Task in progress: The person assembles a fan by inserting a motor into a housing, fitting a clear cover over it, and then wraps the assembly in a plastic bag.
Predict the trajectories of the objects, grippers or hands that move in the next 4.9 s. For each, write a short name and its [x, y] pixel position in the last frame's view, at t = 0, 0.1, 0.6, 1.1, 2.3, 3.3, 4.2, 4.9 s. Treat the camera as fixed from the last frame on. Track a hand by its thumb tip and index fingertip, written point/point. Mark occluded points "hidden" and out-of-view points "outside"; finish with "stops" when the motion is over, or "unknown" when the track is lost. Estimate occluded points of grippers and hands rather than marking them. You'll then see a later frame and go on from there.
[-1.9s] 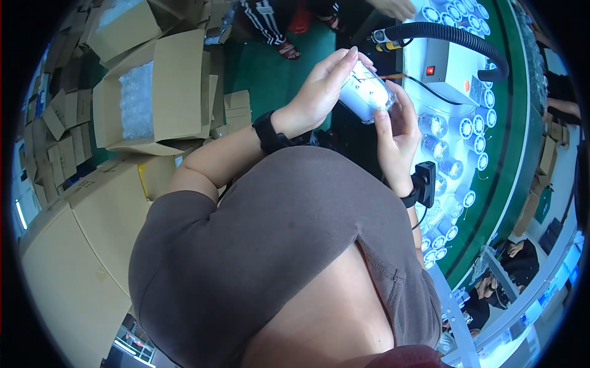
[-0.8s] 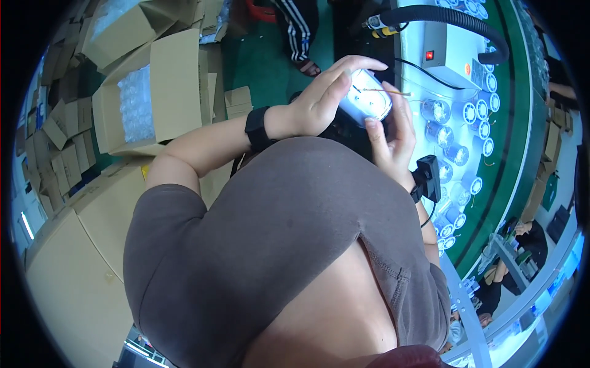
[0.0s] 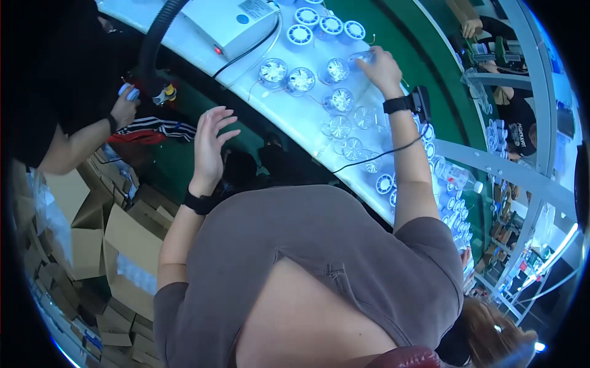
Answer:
white fan motor housing: hidden hidden [395, 57] [248, 125] [189, 136] [176, 115] [201, 169] [169, 217]
clear plastic fan cover: hidden hidden hidden hidden hidden hidden [268, 98] [215, 102]
left hand: [208, 115]/[225, 107] [208, 115]/[225, 107] [283, 93]/[285, 85] [272, 140]/[250, 107] [171, 135]/[193, 128] [178, 114]/[164, 106] [186, 163]/[197, 159] [154, 223]/[159, 208]
right hand: [359, 59]/[373, 49] [353, 65]/[365, 54] [391, 62]/[404, 40] [264, 133]/[210, 90] [207, 150]/[200, 120] [291, 121]/[290, 109] [294, 93]/[271, 100] [219, 86]/[209, 96]

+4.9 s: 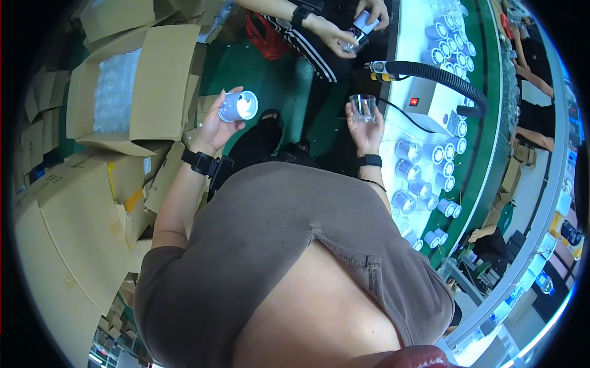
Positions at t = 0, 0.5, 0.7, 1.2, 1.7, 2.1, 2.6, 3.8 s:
white fan motor housing: [238, 107] [231, 103] [226, 93] [247, 89] [340, 90] [360, 108] [363, 120] [394, 163]
clear plastic fan cover: [362, 108] [349, 71] [351, 71] [344, 89] [371, 135] [384, 136] [383, 137] [399, 170]
left hand: [221, 91]/[241, 90] [213, 86]/[234, 89] [210, 82]/[229, 81] [233, 75]/[248, 74] [350, 92]/[334, 70] [368, 103]/[354, 87] [365, 104]/[363, 102] [390, 127]/[400, 130]
right hand: [380, 108]/[365, 100] [356, 72]/[342, 64] [363, 74]/[343, 65] [364, 90]/[349, 81] [371, 139]/[376, 119] [362, 137]/[390, 122] [379, 145]/[385, 121] [372, 179]/[409, 153]

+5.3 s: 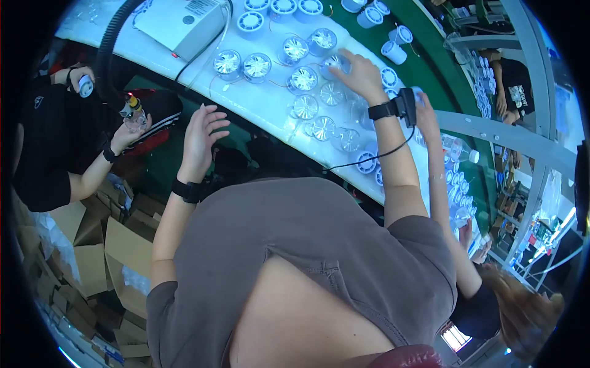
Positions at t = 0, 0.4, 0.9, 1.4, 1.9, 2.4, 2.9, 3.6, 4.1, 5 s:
white fan motor housing: [386, 78] [386, 78] [386, 78] [386, 78] [368, 90] [214, 139] [162, 151] [173, 123] [175, 136] [161, 113]
left hand: [202, 108]/[217, 109] [226, 92]/[238, 94] [258, 94]/[267, 99] [274, 103]/[281, 107] [277, 91]/[285, 94] [217, 143]/[215, 122] [141, 152]/[170, 154] [159, 124]/[171, 120] [160, 129]/[173, 128] [147, 111]/[153, 111]
right hand: [339, 68]/[350, 51] [348, 99]/[361, 85] [356, 92]/[376, 83] [389, 81]/[408, 71] [383, 95]/[378, 61] [225, 154]/[173, 113] [162, 151]/[161, 128] [205, 123]/[207, 131] [223, 130]/[222, 138] [238, 131]/[234, 138]

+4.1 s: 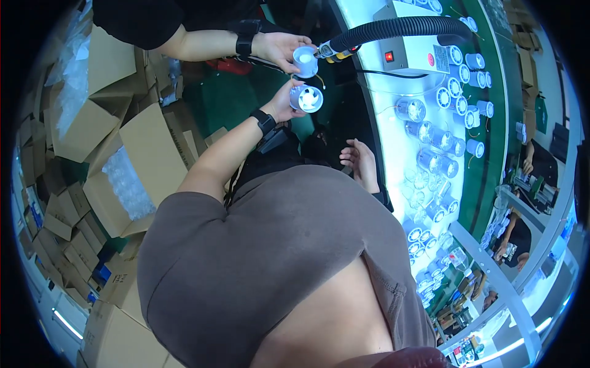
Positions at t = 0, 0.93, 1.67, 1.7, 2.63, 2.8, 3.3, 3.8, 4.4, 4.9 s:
white fan motor housing: [306, 98] [300, 63] [273, 122] [271, 124] [237, 162] [237, 161] [253, 138] [312, 114] [305, 113] [312, 118]
clear plastic fan cover: hidden hidden [451, 187] [460, 189] [317, 51] [319, 54] [318, 92] [344, 120] [338, 123] [344, 112]
left hand: [300, 81]/[313, 92] [295, 51]/[294, 54] [279, 111]/[269, 108] [277, 115]/[267, 112] [223, 156]/[231, 160] [223, 156]/[229, 158] [240, 127]/[246, 134] [325, 121]/[303, 102] [316, 120]/[296, 102] [320, 122]/[302, 102]
right hand: [357, 140]/[348, 142] [366, 151]/[357, 151] [453, 184]/[461, 187] [460, 186]/[467, 191] [323, 51]/[301, 56] [328, 52]/[307, 54] [321, 97]/[333, 83] [344, 133]/[363, 115] [336, 134]/[349, 115] [354, 108]/[343, 102]

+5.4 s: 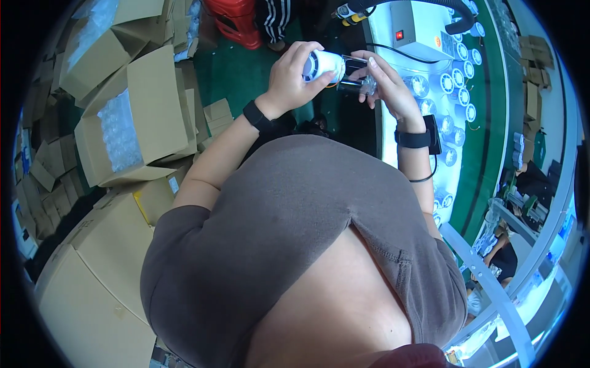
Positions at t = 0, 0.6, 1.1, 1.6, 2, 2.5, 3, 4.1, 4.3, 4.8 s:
white fan motor housing: [324, 67] [325, 65] [333, 67] [337, 67] [340, 73] [342, 66] [350, 63] [352, 61] stops
clear plastic fan cover: [356, 75] [357, 70] [364, 69] [371, 70] [375, 78] [374, 76] [378, 70] [362, 65] stops
left hand: [334, 73]/[321, 49] [322, 49]/[319, 47] [324, 42]/[324, 52] [324, 36]/[331, 46] [342, 57]/[343, 52] [325, 33]/[337, 49] [323, 33]/[344, 39] [325, 22]/[359, 37] [327, 20]/[360, 35] [329, 20]/[365, 33]
right hand: [368, 63]/[355, 56] [353, 82]/[356, 51] [361, 88]/[373, 48] [370, 86]/[387, 53] [383, 83]/[385, 54] [372, 97]/[385, 55] [378, 95]/[395, 50] [364, 97]/[381, 54] [367, 97]/[382, 55] [367, 93]/[382, 50]

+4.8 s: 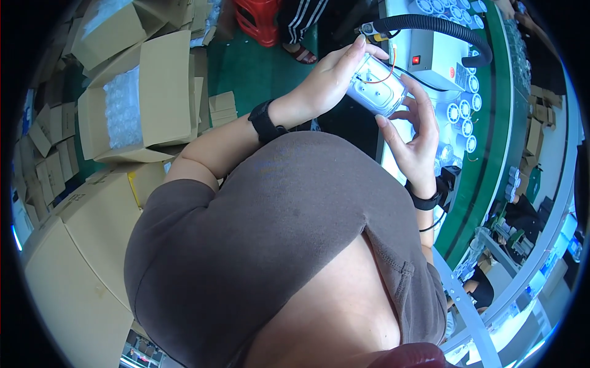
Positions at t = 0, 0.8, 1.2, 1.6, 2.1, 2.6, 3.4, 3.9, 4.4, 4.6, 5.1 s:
white fan motor housing: [376, 85] [421, 133] [460, 187] [453, 180] stops
clear plastic fan cover: [383, 89] [424, 138] [461, 188] [455, 181] stops
white fan motor housing: hidden [435, 219] [435, 219] [438, 219] [431, 219] [446, 173] [343, 63] [330, 43] [327, 47] [319, 47] hidden
clear plastic fan cover: hidden hidden [426, 212] [426, 212] [426, 212] [426, 212] [426, 212] [426, 212] [426, 212] [426, 212] [423, 191]
left hand: [358, 42]/[388, 58] [402, 84]/[408, 106] [402, 104]/[399, 116] [417, 118]/[412, 124] [431, 146]/[425, 152] [435, 158]/[434, 175] [334, 40]/[349, 64] [321, 33]/[328, 47] [328, 47]/[327, 32] [321, 45]/[318, 33] unknown
right hand: [379, 117]/[401, 78] [412, 152]/[435, 138] [457, 186]/[467, 188] [433, 216]/[443, 213] [427, 217]/[434, 221] [430, 178]/[446, 171] [331, 82]/[356, 59] [387, 136]/[392, 132] [441, 204]/[441, 204] [422, 207]/[432, 210] [413, 196]/[428, 189]

